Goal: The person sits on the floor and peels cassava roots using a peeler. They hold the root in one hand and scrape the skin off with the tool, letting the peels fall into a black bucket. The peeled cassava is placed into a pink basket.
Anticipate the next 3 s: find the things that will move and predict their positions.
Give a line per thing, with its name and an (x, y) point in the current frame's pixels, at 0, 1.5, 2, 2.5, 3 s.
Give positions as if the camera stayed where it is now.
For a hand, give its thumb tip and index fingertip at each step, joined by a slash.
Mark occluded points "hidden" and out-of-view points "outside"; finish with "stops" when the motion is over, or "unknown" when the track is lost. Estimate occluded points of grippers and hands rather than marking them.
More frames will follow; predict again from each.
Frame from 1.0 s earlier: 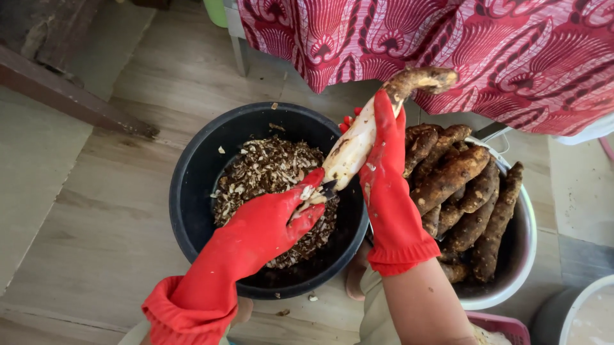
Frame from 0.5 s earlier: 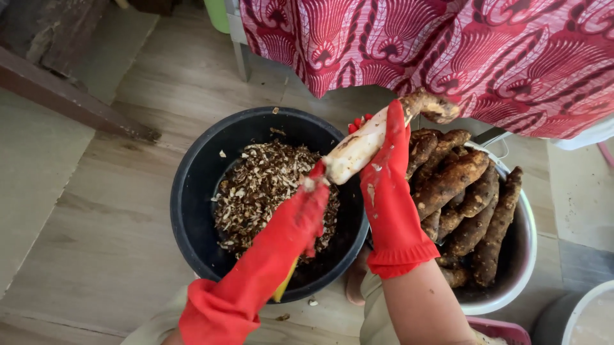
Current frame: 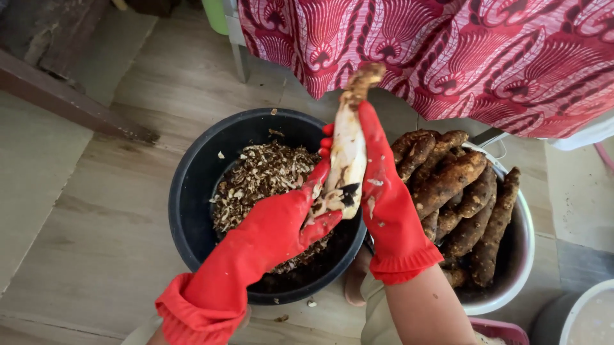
partly peeled cassava root: (350, 144) (344, 147) (356, 142) (360, 145) (366, 146)
yellow-handled peeler: (334, 200) (314, 171) (320, 174) (327, 189) (312, 244)
left hand: (332, 217)/(324, 158) (322, 179)/(316, 143) (313, 187)/(325, 170) (320, 188)/(323, 170) (326, 190)/(332, 220)
right hand: (370, 125)/(337, 116) (356, 124)/(349, 104) (375, 116)/(361, 99) (394, 131)/(383, 109) (400, 112)/(368, 89)

